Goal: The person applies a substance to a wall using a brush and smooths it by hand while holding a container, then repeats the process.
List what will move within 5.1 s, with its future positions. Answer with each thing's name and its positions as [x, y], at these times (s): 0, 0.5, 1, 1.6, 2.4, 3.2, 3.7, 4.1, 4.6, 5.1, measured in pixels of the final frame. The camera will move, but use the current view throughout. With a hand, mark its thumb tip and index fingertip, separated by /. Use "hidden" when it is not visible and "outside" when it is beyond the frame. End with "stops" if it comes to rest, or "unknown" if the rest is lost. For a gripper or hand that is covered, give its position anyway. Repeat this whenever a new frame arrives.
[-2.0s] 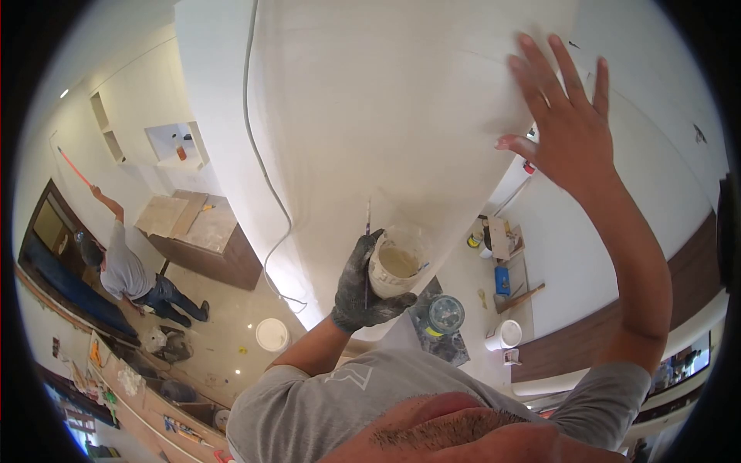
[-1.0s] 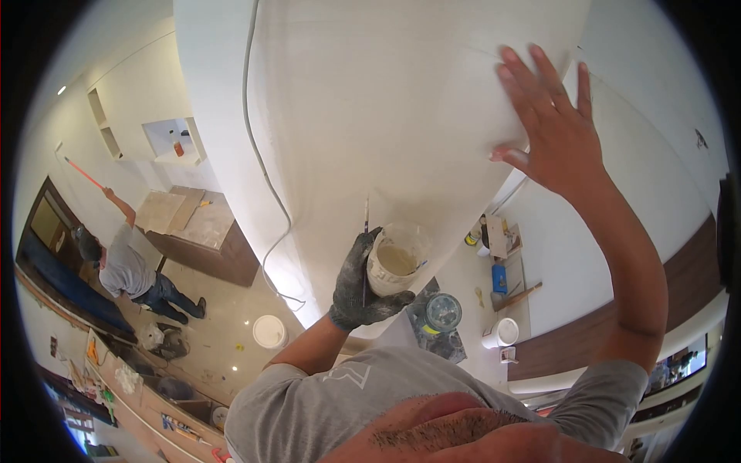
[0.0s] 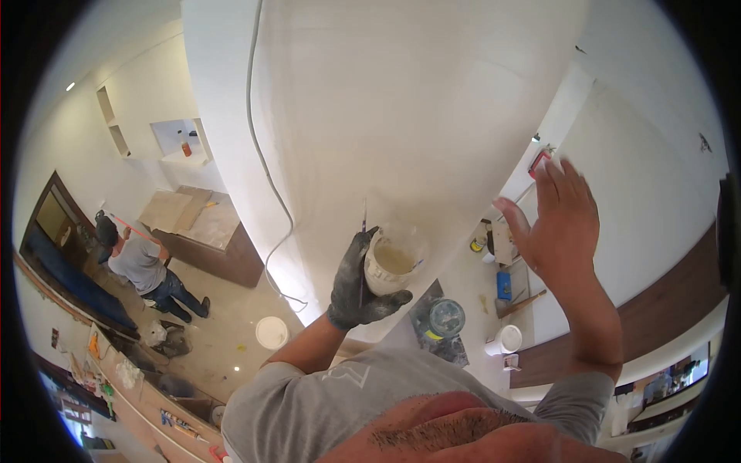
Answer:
clear plastic cup of beige paint: [393, 259] [404, 263] [364, 252] [294, 240] [298, 260] [454, 269] [494, 288] [503, 318] [499, 337] [502, 339]
thin purple paintbrush: [362, 248] [375, 249] [331, 227] hidden hidden [427, 246] [452, 267] [466, 280] [501, 331] [505, 340]
left hand: [412, 298]/[380, 234] [424, 299]/[395, 240] [400, 278]/[332, 228] [337, 268]/[241, 236] [336, 293]/[260, 255] [468, 307]/[438, 234] [483, 319]/[481, 256] [462, 308]/[472, 277] [495, 336]/[505, 331] [496, 339]/[504, 334]
right hand: [504, 215]/[534, 158] [457, 142]/[511, 82] [397, 147]/[441, 76] [419, 134]/[409, 96] [359, 184]/[347, 127] [461, 297]/[482, 253] [480, 309]/[495, 268] [480, 326]/[517, 299] [482, 338]/[518, 322] [488, 337]/[524, 327]

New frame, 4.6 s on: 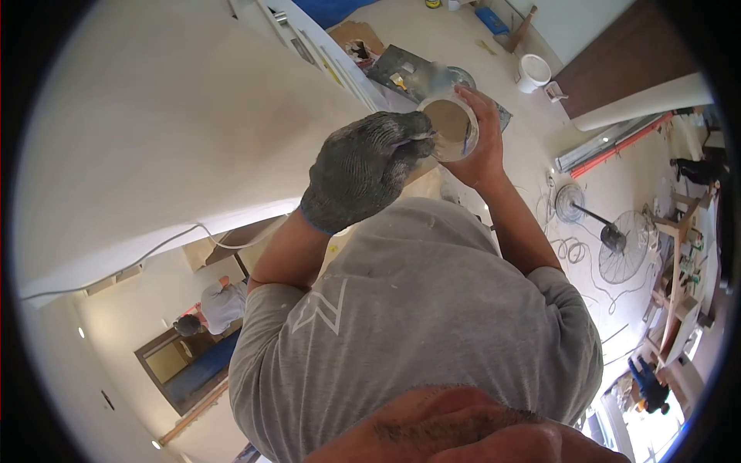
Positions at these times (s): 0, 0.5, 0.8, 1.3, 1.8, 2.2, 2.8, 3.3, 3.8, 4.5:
clear plastic cup of beige paint: [448, 127] [459, 126] [470, 122] [470, 130] [443, 132] [438, 122] [410, 120] [425, 123] stops
thin purple paintbrush: [417, 138] [450, 137] [442, 123] [421, 130] [395, 132] [215, 147] [57, 308] [41, 264] [36, 256] [34, 245]
left hand: [415, 152]/[423, 134] [432, 145]/[441, 128] [429, 144]/[438, 124] [402, 134]/[403, 111] [373, 122]/[372, 104] [174, 159]/[178, 130] unknown
right hand: [428, 140]/[459, 90] [440, 131]/[479, 91] [440, 134]/[480, 89] [438, 143]/[481, 97] [424, 149]/[456, 96] [413, 153]/[445, 93] [396, 157]/[411, 90] [407, 160]/[427, 95] stops

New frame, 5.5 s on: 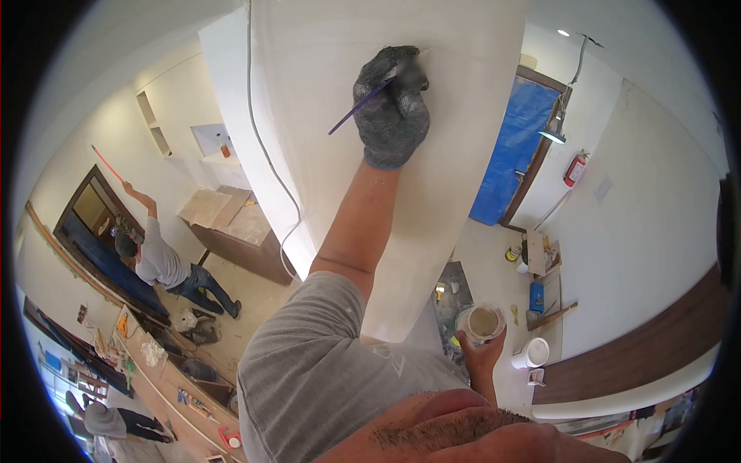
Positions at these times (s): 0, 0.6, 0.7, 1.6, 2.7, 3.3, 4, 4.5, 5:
clear plastic cup of beige paint: [482, 324] [482, 323] [482, 323] [480, 323] [481, 325] [478, 323] [403, 251] [338, 206] [348, 208]
thin purple paintbrush: [375, 93] [366, 99] [381, 102] [374, 92] [377, 96] [369, 204] [372, 259] [314, 214] [321, 212]
left hand: [405, 72]/[408, 57] [402, 73]/[399, 58] [411, 76]/[415, 66] [402, 69]/[406, 57] [407, 72]/[412, 63] [406, 170]/[406, 159] [407, 297]/[378, 220] [373, 242]/[309, 184] [377, 245]/[321, 183]
right hand: [457, 334]/[496, 312] [457, 334]/[496, 313] [458, 334]/[496, 313] [455, 333]/[494, 311] [456, 334]/[494, 313] [453, 334]/[490, 313] [391, 280]/[406, 226] [386, 139]/[382, 66] [413, 128]/[411, 56]

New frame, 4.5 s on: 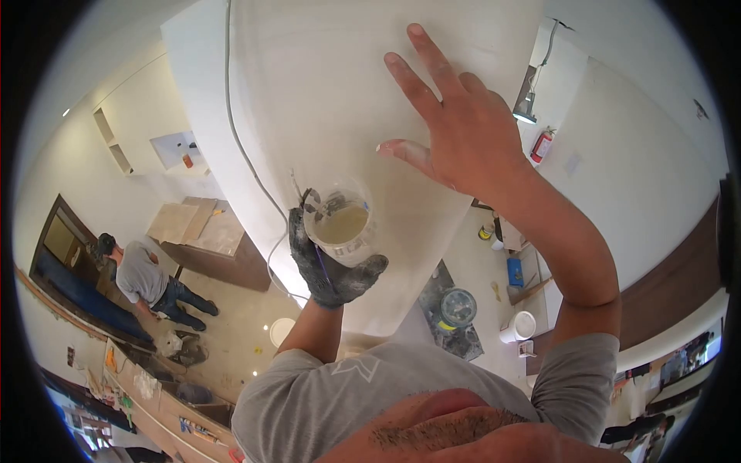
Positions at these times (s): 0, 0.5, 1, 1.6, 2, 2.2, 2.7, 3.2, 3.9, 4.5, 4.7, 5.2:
clear plastic cup of beige paint: [342, 226] [353, 226] [365, 229] [366, 232] [362, 234] [362, 232] [364, 230] [362, 230] [366, 230] stops
thin purple paintbrush: [315, 237] [323, 233] [332, 233] [334, 236] [332, 238] [332, 237] [334, 235] [333, 236] [337, 235] stops
left hand: [384, 260]/[304, 203] [389, 262]/[319, 201] [400, 269]/[343, 204] [400, 268]/[360, 215] [396, 269]/[359, 215] [393, 268]/[346, 209] [395, 267]/[356, 212] [393, 267]/[351, 211] [395, 268]/[350, 208] [397, 268]/[365, 216] [397, 269]/[362, 211] [394, 270]/[355, 213]
right hand: [397, 147]/[395, 62] [426, 134]/[427, 52] [420, 148]/[418, 61] [469, 147]/[495, 67] [414, 122]/[425, 35] [417, 115]/[423, 29] [488, 117]/[504, 87] [429, 119]/[402, 68] [504, 19]/outside [428, 43]/outside [430, 45]/outside [499, 76]/outside

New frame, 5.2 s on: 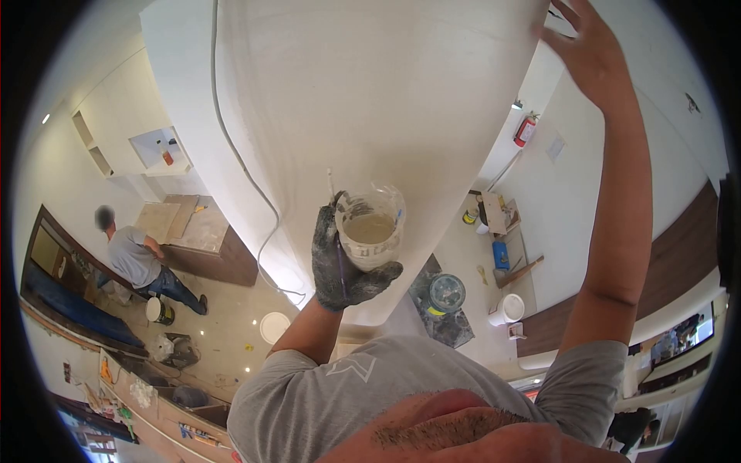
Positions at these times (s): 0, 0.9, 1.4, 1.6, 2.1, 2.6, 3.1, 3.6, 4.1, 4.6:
clear plastic cup of beige paint: [369, 228] [364, 227] [367, 231] [377, 237] [372, 228] [377, 230] [361, 236] [367, 240] [364, 243] [378, 236]
thin purple paintbrush: [337, 234] [332, 233] [332, 239] [343, 245] [340, 237] [345, 240] [327, 249] [331, 254] [329, 258] [342, 247]
left hand: [398, 266]/[353, 205] [396, 264]/[353, 207] [399, 269]/[346, 206] [410, 276]/[351, 207] [410, 264]/[357, 202] [411, 265]/[352, 206] [400, 269]/[334, 208] [407, 279]/[326, 218] [403, 278]/[327, 219] [422, 277]/[349, 205]
right hand: [522, 55]/outside [461, 23]/[546, 5] [379, 115]/[386, 45] [382, 116]/[385, 38] [489, 58]/[554, 50] [390, 120]/[405, 53] [409, 77]/[498, 46] [398, 105]/[406, 103] [426, 82]/[480, 53] [408, 172]/[411, 169]

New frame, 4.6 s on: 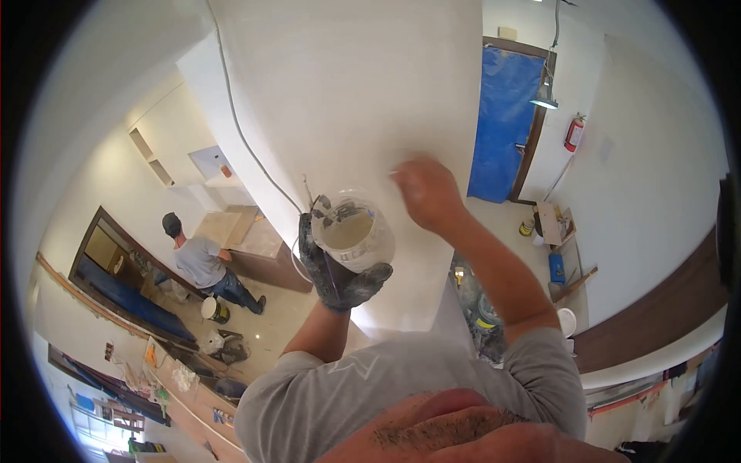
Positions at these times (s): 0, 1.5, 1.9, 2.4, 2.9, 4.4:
clear plastic cup of beige paint: [351, 231] [535, 323] [539, 327] [539, 325] [534, 323] [507, 306]
thin purple paintbrush: [321, 238] [525, 316] [539, 325] [537, 328] hidden [383, 144]
left hand: [392, 268]/[329, 207] [528, 326]/[536, 316] [532, 328]/[541, 320] [526, 330]/[535, 324] [531, 305]/[540, 304] [424, 114]/[407, 92]
right hand: [390, 179]/[398, 177] [517, 325]/[557, 309] [523, 327]/[563, 313] [525, 328]/[556, 312] [521, 330]/[553, 309] [487, 323]/[516, 292]

